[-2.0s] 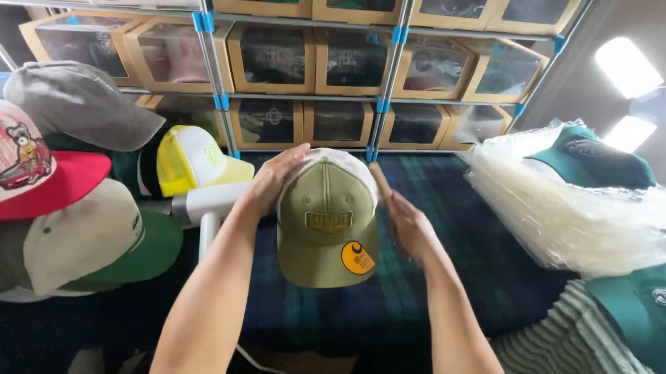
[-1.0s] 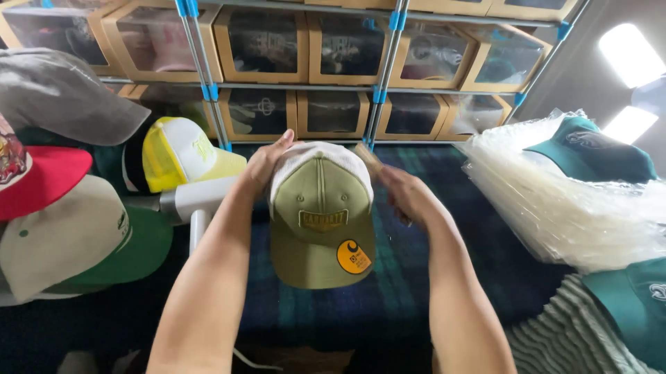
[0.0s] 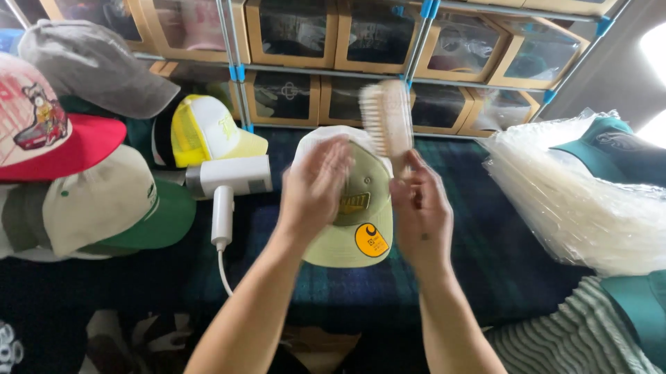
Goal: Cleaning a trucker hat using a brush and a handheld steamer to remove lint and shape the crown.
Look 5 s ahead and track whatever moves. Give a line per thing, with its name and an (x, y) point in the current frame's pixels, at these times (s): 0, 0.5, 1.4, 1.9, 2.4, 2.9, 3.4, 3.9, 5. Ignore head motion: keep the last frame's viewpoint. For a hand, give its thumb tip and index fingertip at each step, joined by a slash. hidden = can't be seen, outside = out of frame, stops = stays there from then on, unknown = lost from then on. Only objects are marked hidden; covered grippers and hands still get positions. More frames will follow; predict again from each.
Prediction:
wooden brush: (393, 135) (362, 186) (323, 252) (345, 266) (315, 226) (298, 209) (271, 150) (328, 187) (281, 164)
left hand: (344, 157)/(346, 139) (354, 210)/(348, 171) (306, 266)/(316, 240) (329, 278)/(337, 265) (312, 232)/(321, 220) (289, 212)/(295, 192) (269, 163)/(260, 143) (318, 218)/(314, 182) (269, 166)/(272, 163)
right hand: (395, 181)/(401, 171) (354, 136)/(349, 129) (354, 131)/(347, 131) (353, 134)/(349, 135) (352, 136)/(347, 137) (353, 134)/(348, 134) (352, 137)/(344, 134) (353, 136)/(345, 133) (355, 133)/(350, 126)

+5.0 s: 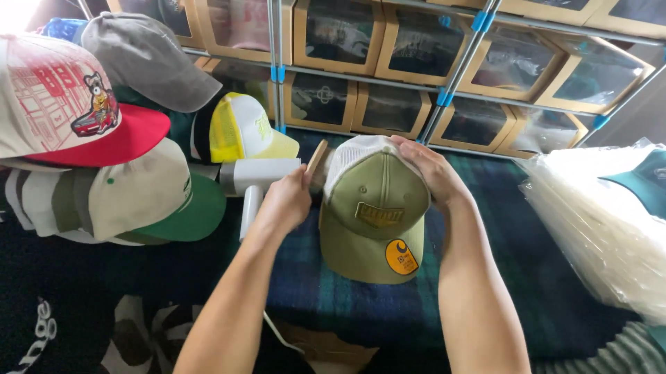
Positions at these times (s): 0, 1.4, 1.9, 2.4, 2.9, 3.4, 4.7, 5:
wooden brush: (313, 169) (335, 129) (337, 135) (328, 136) (317, 164) (309, 173) (397, 121) (386, 153)
left hand: (303, 171)/(304, 168) (327, 132)/(323, 141) (330, 135)/(324, 145) (320, 140)/(320, 145) (308, 184)/(312, 169) (295, 188)/(295, 174) (386, 177)/(381, 168) (377, 186)/(367, 164)
right hand: (398, 147)/(391, 138) (427, 158)/(406, 154) (425, 161)/(409, 160) (427, 161)/(411, 160) (428, 163)/(414, 160) (429, 159)/(403, 156) (417, 176)/(418, 135) (411, 176)/(403, 151)

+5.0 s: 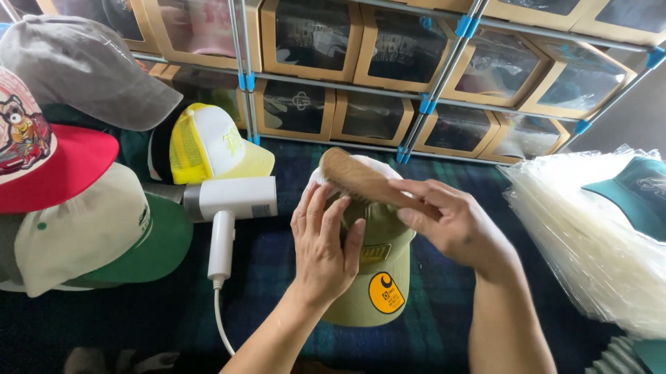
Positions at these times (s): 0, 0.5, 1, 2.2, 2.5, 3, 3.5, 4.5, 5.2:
olive and white trucker hat: (364, 239) (360, 241) (364, 241) (356, 237) (357, 239) (360, 235) (358, 234) (359, 238) (368, 257)
wooden brush: (369, 183) (359, 153) (419, 197) (428, 213) (440, 222) (345, 323) (395, 318) (429, 206) (312, 235)
left hand: (361, 223)/(349, 198) (368, 225)/(350, 192) (367, 226)/(346, 184) (351, 156)/(351, 155) (368, 152)/(363, 144) (360, 164)/(366, 160) (361, 166)/(360, 162) (363, 169)/(361, 158) (330, 258)/(303, 211)
right hand: (399, 210)/(389, 181) (386, 158)/(377, 153) (417, 189)/(416, 192) (433, 229)/(424, 218) (433, 250)/(430, 232) (372, 336)/(369, 310) (417, 327)/(419, 308) (436, 236)/(428, 225) (423, 266)/(410, 271)

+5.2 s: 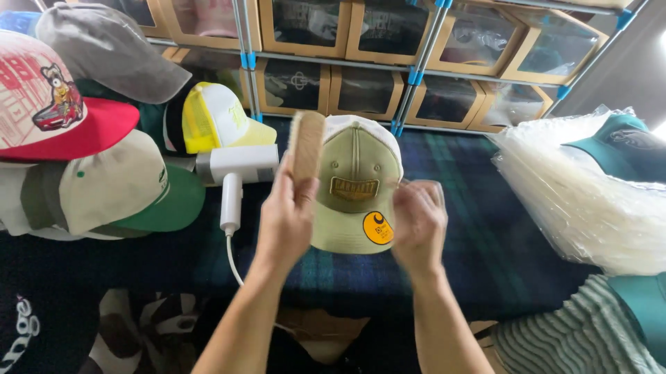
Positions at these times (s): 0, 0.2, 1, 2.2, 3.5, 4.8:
olive and white trucker hat: (354, 185) (344, 184) (349, 186) (351, 188) (352, 164) (349, 214)
wooden brush: (304, 159) (381, 174) (255, 182) (449, 174) (434, 214) (434, 214)
left hand: (321, 184)/(298, 150) (378, 193)/(372, 155) (240, 203)/(244, 172) (313, 183)/(292, 157) (311, 139)/(305, 140) (299, 205)/(300, 186)
right hand: (403, 194)/(392, 201) (386, 144)/(379, 131) (390, 138)/(377, 129) (440, 216)/(454, 190) (388, 144)/(383, 144) (397, 204)/(385, 202)

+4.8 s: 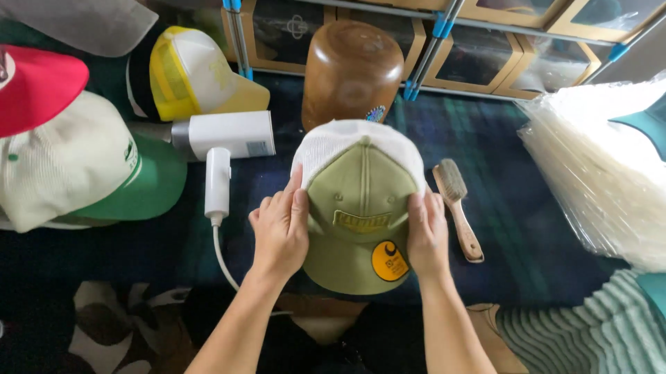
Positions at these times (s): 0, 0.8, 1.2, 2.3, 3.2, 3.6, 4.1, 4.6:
olive and white trucker hat: (359, 206) (345, 185) (351, 190) (388, 194) (379, 195) (378, 193) (369, 198) (386, 195)
wooden brush: (457, 208) (457, 208) (458, 205) (334, 208) (332, 215) (335, 203) (396, 140) (336, 209)
left hand: (299, 195)/(300, 166) (329, 234)/(323, 209) (308, 221)/(293, 192) (350, 232)/(334, 203) (340, 236)/(325, 216) (342, 236)/(329, 210) (340, 228)/(329, 204) (349, 232)/(338, 205)
right hand: (419, 196)/(402, 188) (413, 193)/(420, 139) (439, 231)/(459, 216) (355, 221)/(356, 207) (373, 220)/(377, 210) (373, 220)/(368, 204) (404, 167)/(417, 161) (366, 227)/(367, 224)

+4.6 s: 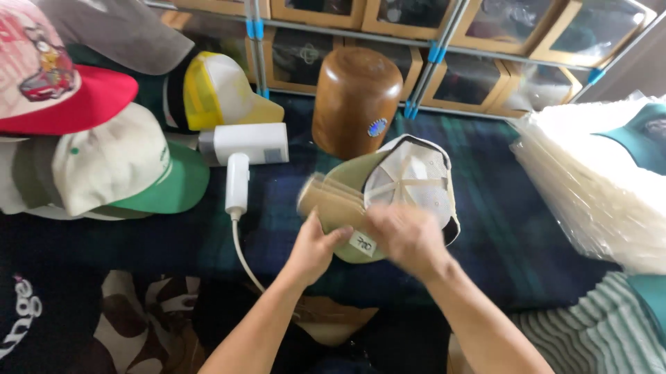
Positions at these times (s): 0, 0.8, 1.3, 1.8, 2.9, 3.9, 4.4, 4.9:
olive and white trucker hat: (388, 195) (386, 196) (373, 196) (373, 200) (363, 196) (381, 184) (368, 187) (329, 179)
wooden brush: (343, 207) (338, 218) (387, 154) (367, 159) (397, 154) (363, 244) (416, 208) (418, 222)
left hand: (355, 228)/(345, 206) (355, 226)/(349, 209) (351, 229)/(338, 204) (347, 230)/(335, 201) (344, 227)/(332, 198) (336, 164)/(339, 161) (331, 213)/(322, 202) (336, 220)/(325, 203)
right hand: (370, 223)/(371, 222) (367, 231)/(366, 221) (381, 210)/(379, 204) (392, 195)/(394, 192) (409, 177)/(417, 188) (384, 251)/(387, 238) (429, 234)/(428, 230) (426, 248)/(429, 247)

